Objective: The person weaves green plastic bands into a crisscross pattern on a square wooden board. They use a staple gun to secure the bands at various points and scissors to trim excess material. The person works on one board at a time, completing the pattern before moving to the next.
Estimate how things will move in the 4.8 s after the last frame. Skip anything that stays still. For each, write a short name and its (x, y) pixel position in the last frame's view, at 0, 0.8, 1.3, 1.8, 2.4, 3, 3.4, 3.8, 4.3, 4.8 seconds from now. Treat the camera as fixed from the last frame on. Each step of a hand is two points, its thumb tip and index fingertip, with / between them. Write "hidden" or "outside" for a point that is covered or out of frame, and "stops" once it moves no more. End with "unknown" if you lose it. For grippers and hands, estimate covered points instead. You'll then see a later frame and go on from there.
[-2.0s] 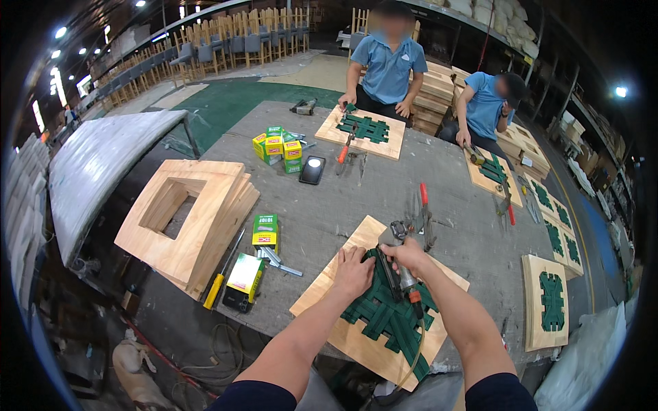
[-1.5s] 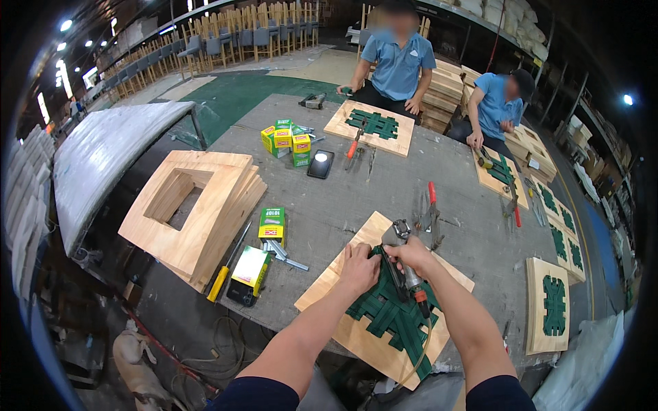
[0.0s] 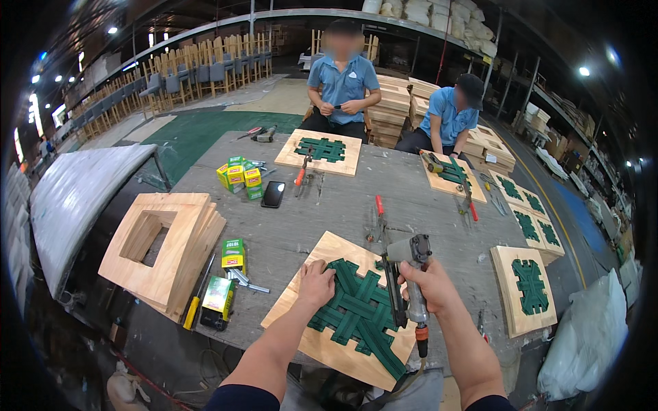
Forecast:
pneumatic staple gun: (411, 279) (426, 366) (408, 376) (420, 364) (454, 381) outside outside outside outside outside
left hand: (333, 277)/(334, 270) (384, 370)/(403, 370) (399, 393)/(409, 388) outside/(405, 381) (265, 289)/(268, 282) (261, 265)/(261, 256) (260, 259)/(253, 251) (254, 265)/(246, 258) (246, 248)/(236, 248) (241, 256)/(239, 253)
right hand: (400, 265)/(400, 264) (447, 355)/(437, 348) (433, 349)/(405, 360) (442, 342)/(415, 350) (483, 363)/(467, 359) outside outside outside outside outside

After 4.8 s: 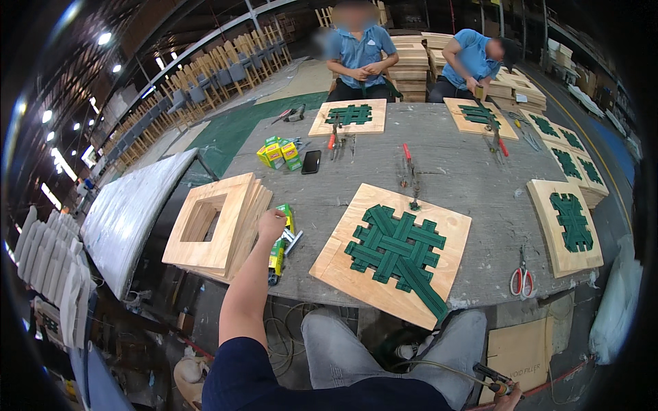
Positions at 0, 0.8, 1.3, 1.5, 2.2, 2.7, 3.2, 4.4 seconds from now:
pneumatic staple gun: (497, 380) (497, 380) (492, 378) (493, 378) (491, 376) (494, 376) (548, 337) (536, 316)
strip of metal staples: (294, 241) (305, 233) (310, 241) stops
strip of metal staples: hidden hidden hidden hidden (285, 210) (301, 232) (375, 228) hidden
left hand: (286, 217)/(284, 215) (303, 230)/(303, 230) (311, 246)/(302, 240) (317, 241)/(310, 230) (292, 207)/(282, 209) (317, 248)/(308, 246) (371, 244)/(369, 238) (497, 333)/(506, 305)
right hand: (514, 376)/(510, 372) (519, 377)/(508, 375) (515, 376)/(507, 372) (511, 375)/(508, 373) (512, 375)/(501, 370) (516, 371)/(508, 366) (564, 334)/(556, 322) (552, 312)/(532, 285)

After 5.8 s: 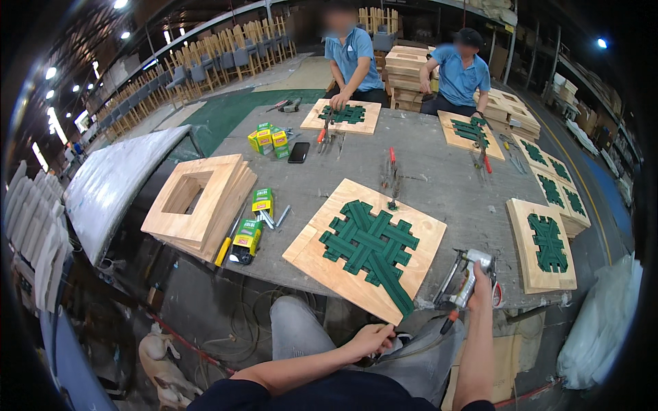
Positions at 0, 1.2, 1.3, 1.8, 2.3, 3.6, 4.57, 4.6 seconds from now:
long green webbing band: (399, 296) (393, 317) (394, 322) (391, 318) (385, 296) (383, 314) stops
left hand: (394, 324)/(393, 328) (385, 319)/(390, 331) (397, 314)/(402, 329) (398, 330)/(394, 346) (383, 284)/(387, 269) (377, 288)/(382, 285) (395, 327)/(403, 321) (395, 327)/(402, 320)
right hand: (480, 258)/(469, 268) (397, 334)/(390, 343) (396, 348)/(389, 359) (389, 292)/(375, 299) (382, 292)/(378, 300) (386, 332)/(385, 337) (389, 335)/(390, 337) (389, 335)/(391, 337)

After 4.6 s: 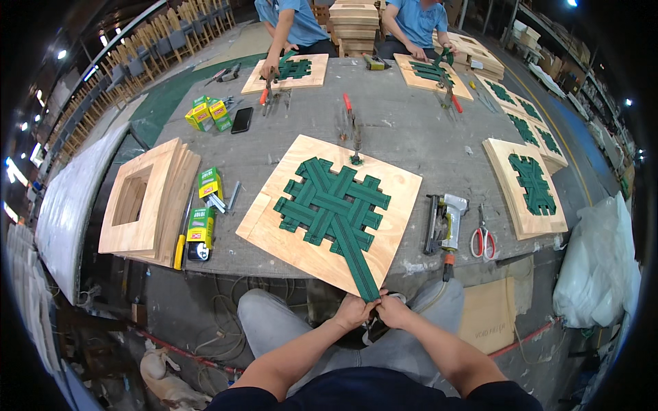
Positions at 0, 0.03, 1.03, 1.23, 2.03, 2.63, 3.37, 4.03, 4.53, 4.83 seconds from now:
pneumatic staple gun: (446, 224) (446, 224) (453, 224) (427, 246) (374, 272) (365, 280) (398, 277) (371, 269) (358, 280) (380, 273)
long green webbing band: (365, 284) (364, 283) (371, 282) (371, 282) (378, 283) (371, 279) (342, 263) (339, 261) stops
left hand: (381, 298)/(388, 289) (380, 298)/(387, 289) (384, 299)/(384, 294) (383, 299)/(384, 294) (383, 299)/(388, 293) (382, 303)/(382, 299) (349, 223)/(354, 236) (344, 208)/(350, 221) (344, 207)/(349, 220) (344, 210)/(346, 226)
right hand: (375, 305)/(377, 306) (376, 305)/(378, 306) (448, 214)/(454, 213) (422, 228)/(426, 230) (366, 273)/(371, 267) (359, 280)/(366, 276) (385, 267)/(389, 261) (365, 272)/(374, 263) (356, 273)/(364, 269) (377, 263)/(382, 257)

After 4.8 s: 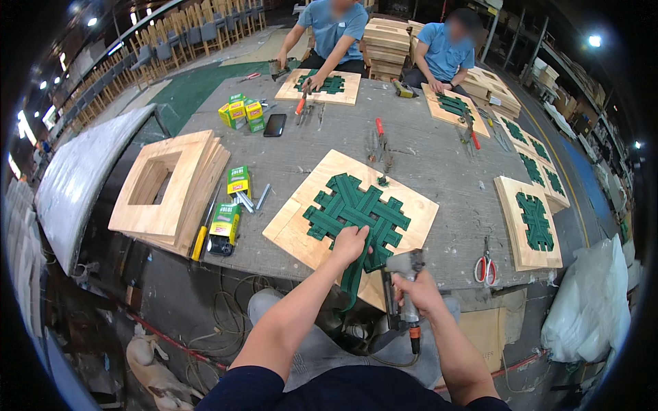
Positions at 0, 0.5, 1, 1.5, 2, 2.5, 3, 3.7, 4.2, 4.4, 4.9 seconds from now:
pneumatic staple gun: (404, 284) (451, 247) (468, 236) stops
red-handled scissors: (485, 264) (485, 264) (480, 261) (469, 256) (399, 269) (394, 270) (473, 259) (487, 261) stops
long green webbing band: (354, 271) (369, 264) (369, 263) (352, 266) (357, 274) (358, 276) (317, 283) (334, 217) (332, 248) (333, 248) (332, 255)
left hand: (367, 226)/(366, 241) (377, 275)/(363, 280) (375, 275)/(363, 280) (360, 228)/(365, 240) (373, 239)/(373, 253) (373, 244)/(374, 258) (320, 273)/(322, 265) (346, 186)/(342, 182) (342, 226)/(349, 200) stops
right hand: (393, 277)/(397, 273) (458, 226)/(453, 230) (475, 272)/(486, 257) (459, 265)/(466, 242) (403, 278)/(396, 261) (392, 278)/(387, 264) (470, 257)/(482, 250) (472, 241)/(481, 236) (392, 150)/(393, 144) (371, 125)/(376, 123) (374, 96)/(374, 104)

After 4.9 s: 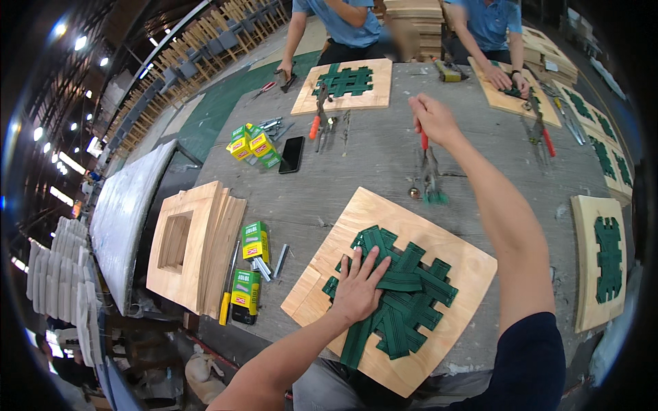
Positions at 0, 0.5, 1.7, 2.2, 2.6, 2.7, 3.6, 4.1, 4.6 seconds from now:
square wooden board with woven green bands: (391, 291) (391, 291) (386, 334) (405, 310) (400, 295) (399, 300) (397, 290) (400, 302) (400, 302)
long green webbing band: (360, 329) (367, 317) (356, 405) (315, 362) (306, 362) (307, 363) (302, 349) (351, 332) (362, 330)
left hand: (379, 290)/(388, 258) (387, 278)/(394, 251) outside/(367, 410) (324, 372)/(325, 368) (315, 359)/(312, 349) (315, 362)/(312, 353) (318, 352)/(317, 345) (359, 319)/(367, 303) (378, 293)/(379, 271)
right hand: (408, 102)/(412, 112) (464, 348)/(459, 351) (469, 371)/(444, 365) (452, 371)/(442, 355) (401, 395)/(399, 387) (428, 390)/(441, 374) (444, 381)/(462, 356) (479, 358)/(488, 336) (419, 121)/(423, 99)

